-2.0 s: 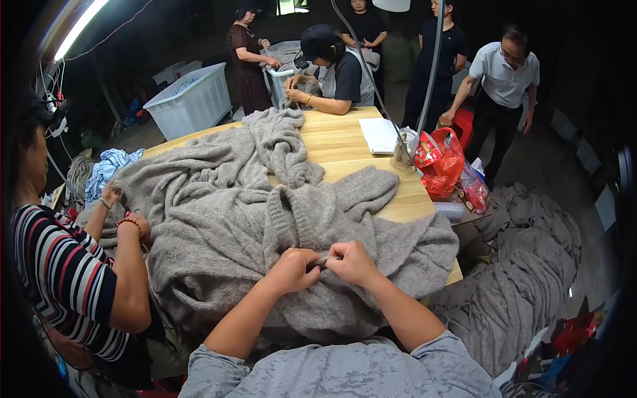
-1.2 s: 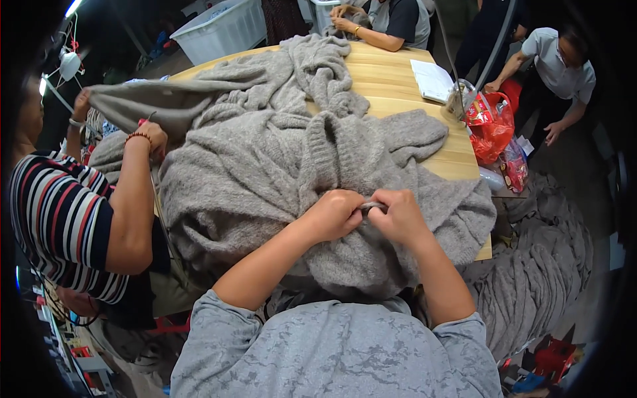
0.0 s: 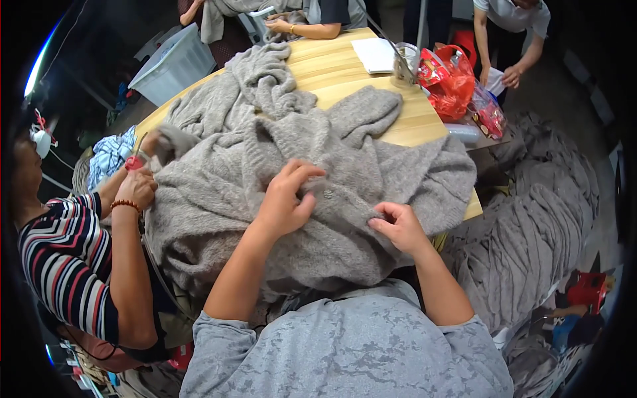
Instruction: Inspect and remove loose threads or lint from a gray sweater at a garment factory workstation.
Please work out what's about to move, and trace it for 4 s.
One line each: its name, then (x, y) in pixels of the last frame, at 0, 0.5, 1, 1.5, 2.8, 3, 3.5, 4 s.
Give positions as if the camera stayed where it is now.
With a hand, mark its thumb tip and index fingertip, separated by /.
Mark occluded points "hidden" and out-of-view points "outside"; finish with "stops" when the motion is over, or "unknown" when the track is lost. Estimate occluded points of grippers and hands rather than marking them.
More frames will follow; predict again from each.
left hand: (313, 194)/(318, 179) (354, 205)/(355, 196) (335, 240)/(332, 231) (333, 234)/(340, 229) (337, 223)/(340, 216) (342, 219)/(343, 216) (335, 218)/(337, 211) (340, 214)/(341, 203)
right hand: (370, 222)/(372, 219) (358, 212)/(360, 206) (342, 243)/(343, 237) (341, 221)/(338, 216) (353, 220)/(350, 217) (352, 214)/(350, 215) (349, 215)/(349, 211) (347, 210)/(346, 210)

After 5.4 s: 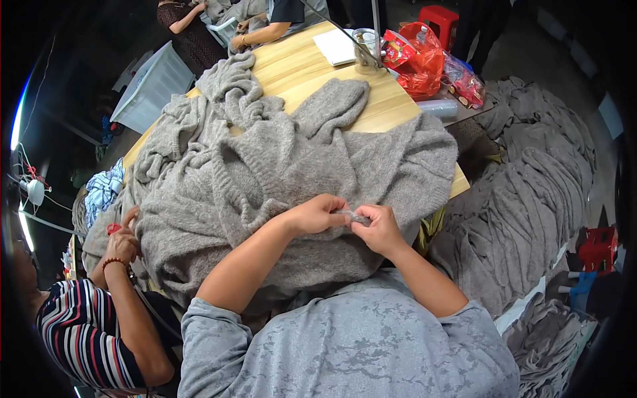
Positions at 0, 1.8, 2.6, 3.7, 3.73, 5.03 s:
gray knit sweater: (323, 179) (321, 183) (319, 181) (319, 183) (318, 184) (466, 320)
left hand: (350, 223)/(347, 224) (329, 223)/(335, 214) (334, 219)/(337, 215) (334, 222)/(336, 218) (334, 222)/(336, 219) (255, 183)/(252, 167)
right hand: (350, 225)/(353, 219) (340, 212)/(341, 215) (351, 212)/(347, 208) (347, 219)/(344, 218) (347, 217)/(344, 216) (464, 341)/(450, 329)

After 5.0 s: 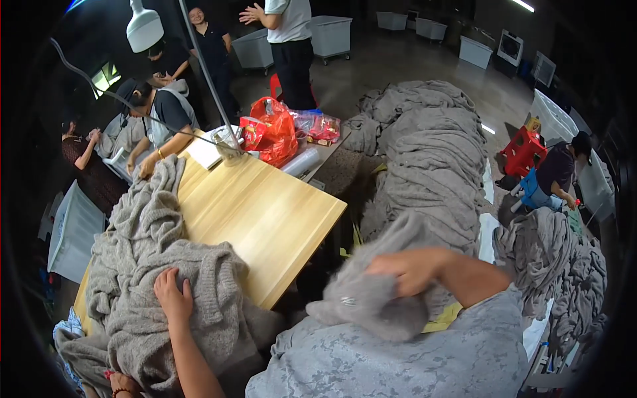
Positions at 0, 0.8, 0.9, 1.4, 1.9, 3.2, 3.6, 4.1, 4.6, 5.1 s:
gray knit sweater: (376, 289) (444, 43) (440, 48) hidden hidden hidden hidden hidden hidden hidden
gray knit sweater: hidden hidden hidden (206, 239) (195, 224) (268, 189) (234, 168) (178, 292) (172, 308) (189, 301)
left hand: (184, 284)/(176, 272) (181, 289)/(172, 273) (179, 292)/(169, 274) (171, 329)/(159, 316) (180, 295)/(171, 282) (144, 184)/(145, 180) (78, 126)/(87, 116) (97, 310)/(93, 300) (189, 337)/(192, 335) (162, 356)/(160, 347)
right hand: (387, 303)/(371, 303) (485, 57)/(497, 53) (452, 82)/(460, 73) (228, 239)/(229, 236) (206, 254)/(201, 249) (381, 113)/(362, 101) (380, 97)/(372, 94) (272, 296)/(271, 300) (208, 319)/(213, 317) (278, 247)/(277, 245)

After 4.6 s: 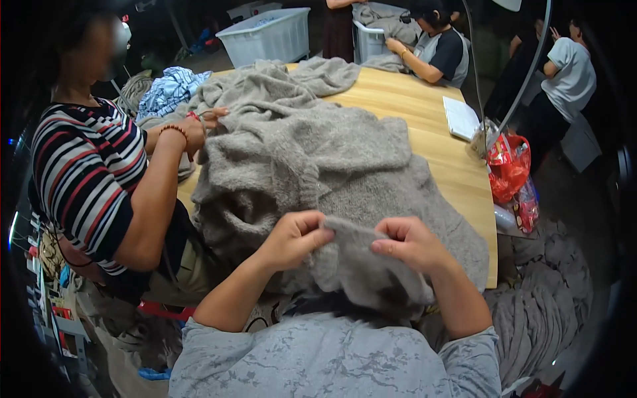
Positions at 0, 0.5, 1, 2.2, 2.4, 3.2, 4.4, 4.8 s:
gray knit sweater: (353, 199) (360, 205) (357, 203) (354, 199) (365, 201) (372, 198) (353, 192) (353, 194)
left hand: (333, 235)/(336, 235) (273, 205)/(282, 197) (298, 219)/(299, 220) (300, 210)/(305, 202) (304, 225)/(313, 216) (325, 225)/(327, 212) (326, 216)/(321, 215) (326, 213)/(322, 211)
right hand: (374, 248)/(377, 250) (452, 259)/(452, 256) (444, 218)/(446, 210) (359, 187)/(356, 181) (346, 191)/(341, 183) (332, 214)/(334, 220) (336, 208)/(334, 206) (334, 205)/(336, 204)

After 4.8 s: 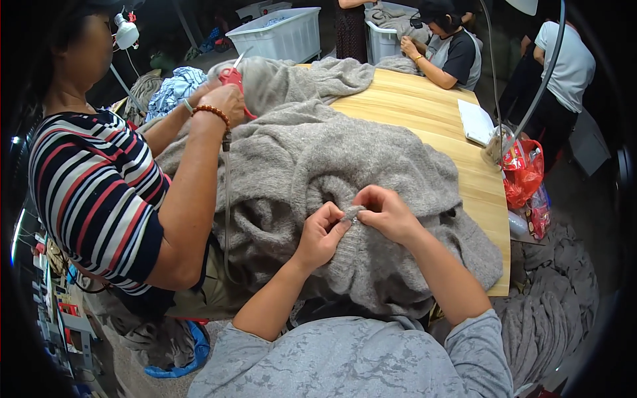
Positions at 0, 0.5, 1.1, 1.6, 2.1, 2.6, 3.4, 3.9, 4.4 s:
gray knit sweater: (376, 204) (384, 205) (380, 209) (388, 210) (386, 210) (384, 207) (386, 207) stops
left hand: (348, 223)/(344, 221) (351, 217)/(353, 215) (317, 218)/(313, 195) (326, 218)/(341, 210) (371, 238)/(379, 226) (371, 233)/(372, 228) (368, 247)/(373, 243) (371, 236)/(379, 231) (371, 233)/(376, 227)
right hand: (357, 216)/(359, 215) (360, 227)/(366, 220) (405, 227)/(407, 203) (431, 201)/(434, 198) (375, 247)/(381, 233) (376, 241)/(380, 236) (391, 236)/(389, 226) (378, 227)/(378, 229) (383, 241)/(386, 229)

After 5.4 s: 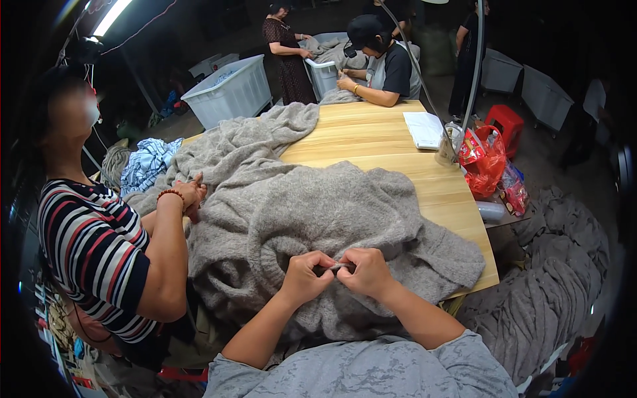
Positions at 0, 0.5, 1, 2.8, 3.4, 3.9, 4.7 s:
gray knit sweater: (343, 239) (343, 237) (342, 237) (352, 241) (358, 242) stops
left hand: (330, 271)/(330, 265) (330, 275)/(331, 268) (334, 278)/(336, 270) (343, 260)/(348, 250) (368, 259)/(362, 262) (366, 281)/(359, 275) (358, 266)/(363, 259)
right hand: (343, 266)/(345, 262) (347, 269)/(346, 267) (347, 267)/(347, 265) (381, 269)/(381, 264) (368, 267)/(368, 262) (376, 271)/(374, 264) (361, 252)/(362, 252)

